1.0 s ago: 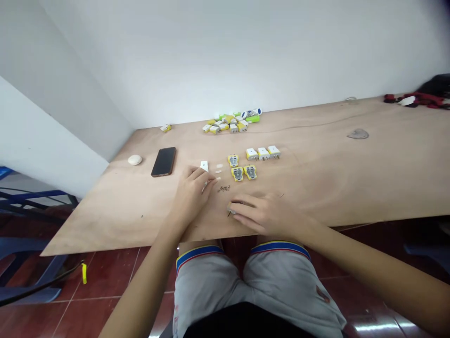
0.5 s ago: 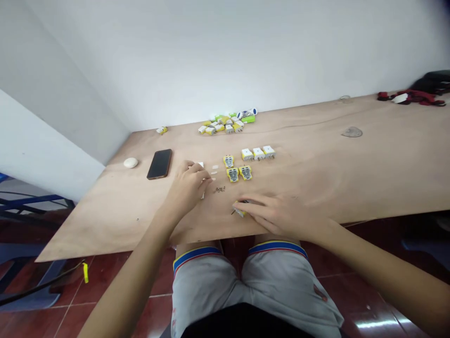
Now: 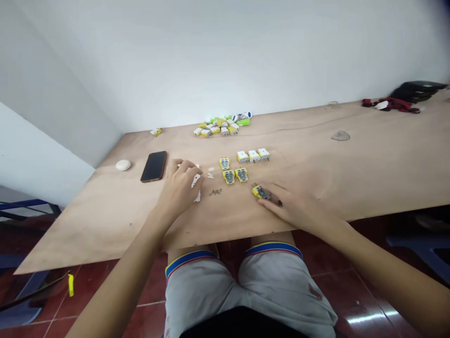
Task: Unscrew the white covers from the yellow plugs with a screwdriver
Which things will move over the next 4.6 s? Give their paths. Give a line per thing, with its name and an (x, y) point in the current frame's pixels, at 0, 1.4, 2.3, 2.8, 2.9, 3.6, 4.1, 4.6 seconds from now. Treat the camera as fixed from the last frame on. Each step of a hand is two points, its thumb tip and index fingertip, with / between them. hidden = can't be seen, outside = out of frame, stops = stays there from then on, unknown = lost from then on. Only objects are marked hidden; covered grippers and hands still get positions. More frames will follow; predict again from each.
purple-handled screwdriver: (273, 199) (300, 176) (259, 180) (239, 192) (239, 190) (228, 197) (222, 205) (226, 198)
yellow plug without cover: (261, 192) (255, 173) stops
yellow plug: (243, 157) (277, 175) (222, 210) (221, 208) (222, 209) stops
white plug cover: (243, 155) (277, 172) (221, 206) (222, 204) (223, 205) (223, 209) stops
left hand: (201, 176)/(203, 177) (195, 203)/(199, 195) (199, 206)/(197, 210) (224, 217)/(223, 216) (221, 218)/(223, 214) (217, 221)/(220, 211) stops
right hand: (261, 198)/(257, 189) (282, 179)/(276, 175) (243, 174)/(233, 164) (236, 176)/(230, 166) (235, 173)/(230, 162) (230, 172)/(228, 174) (197, 174)/(226, 188) (220, 157)/(231, 180)

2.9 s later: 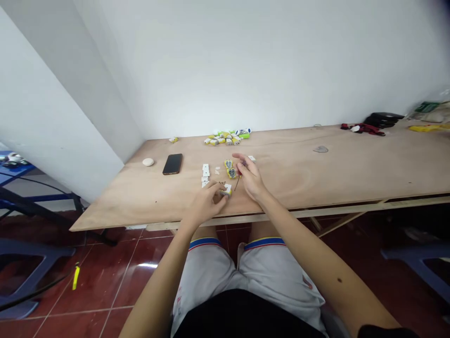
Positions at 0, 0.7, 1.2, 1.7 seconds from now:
purple-handled screwdriver: (239, 177) (232, 177) stops
right hand: (237, 163)/(234, 157) (234, 159)/(232, 163) (213, 159)/(230, 170) (228, 150)/(234, 168)

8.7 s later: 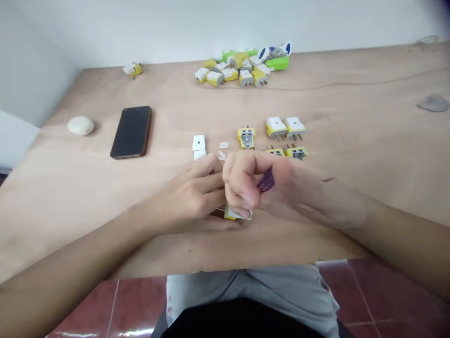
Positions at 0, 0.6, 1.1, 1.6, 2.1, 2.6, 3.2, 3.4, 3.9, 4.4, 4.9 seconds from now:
purple-handled screwdriver: (262, 185) (263, 166) (254, 168) (254, 185) (256, 173) (252, 181) (254, 174) (257, 169) (255, 168) (257, 171) (256, 172)
right hand: (267, 160)/(258, 204) (240, 169)/(250, 174) (236, 181)/(221, 156) (229, 193)/(212, 167) (251, 180)/(238, 175) (248, 186)/(241, 185) (250, 177)/(246, 165) (263, 168)/(249, 148) (262, 170)/(239, 154) (259, 167)/(241, 159) (258, 173)/(237, 161)

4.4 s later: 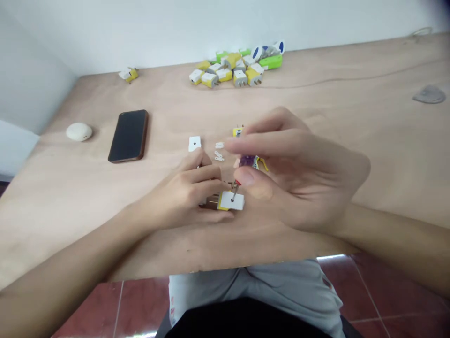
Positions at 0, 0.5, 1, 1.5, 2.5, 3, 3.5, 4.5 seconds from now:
purple-handled screwdriver: (243, 169) (242, 170) (244, 167) (263, 160) hidden hidden (208, 120) hidden
yellow plug: (230, 202) (230, 202) (230, 202) (234, 206) (233, 222) (243, 237) (242, 239) (247, 221)
white plug cover: (233, 200) (233, 201) (232, 200) (237, 203) (239, 216) (177, 170) (169, 170) (169, 170)
left hand: (233, 213)/(234, 193) (234, 210)/(235, 191) (234, 214)/(235, 193) (240, 214)/(235, 193) (239, 228)/(239, 205) (251, 249)/(238, 231) (252, 253)/(236, 234) (247, 230)/(239, 219)
right hand: (247, 165)/(225, 158) (245, 171)/(222, 160) (246, 169)/(223, 148) (275, 153)/(245, 114) (245, 228)/(237, 220) (180, 177)/(190, 174) (174, 166)/(164, 173) (224, 166)/(224, 171)

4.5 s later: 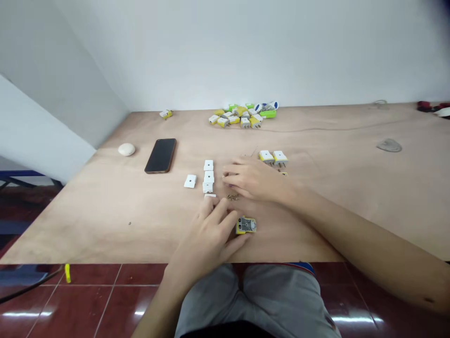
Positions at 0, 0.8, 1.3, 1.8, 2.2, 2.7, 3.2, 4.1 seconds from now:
yellow plug: (246, 225) (237, 220) stops
left hand: (245, 233)/(240, 223) (240, 224)/(237, 210) (240, 223)/(239, 208) (240, 222)/(239, 209) (240, 224)/(240, 209) (241, 225)/(239, 209) (242, 225)/(235, 218) (240, 223)/(236, 216)
right hand: (231, 182)/(230, 186) (248, 149)/(259, 182) (250, 155)/(261, 184) (249, 156)/(262, 185) (248, 155)/(263, 183) (244, 167)/(259, 194) (233, 177)/(263, 186) (255, 193)/(268, 199)

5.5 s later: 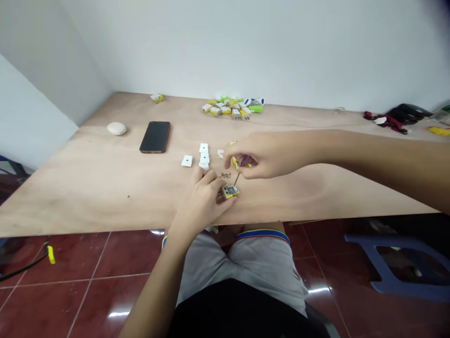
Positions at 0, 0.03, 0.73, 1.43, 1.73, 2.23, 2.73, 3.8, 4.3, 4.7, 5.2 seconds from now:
right hand: (238, 173)/(229, 175) (238, 172)/(232, 175) (249, 173)/(241, 175) (249, 173)/(243, 177) (241, 168)/(246, 176) (246, 167)/(239, 175) (241, 169)/(238, 174) (255, 175)/(251, 184) (251, 175)/(261, 179) unknown

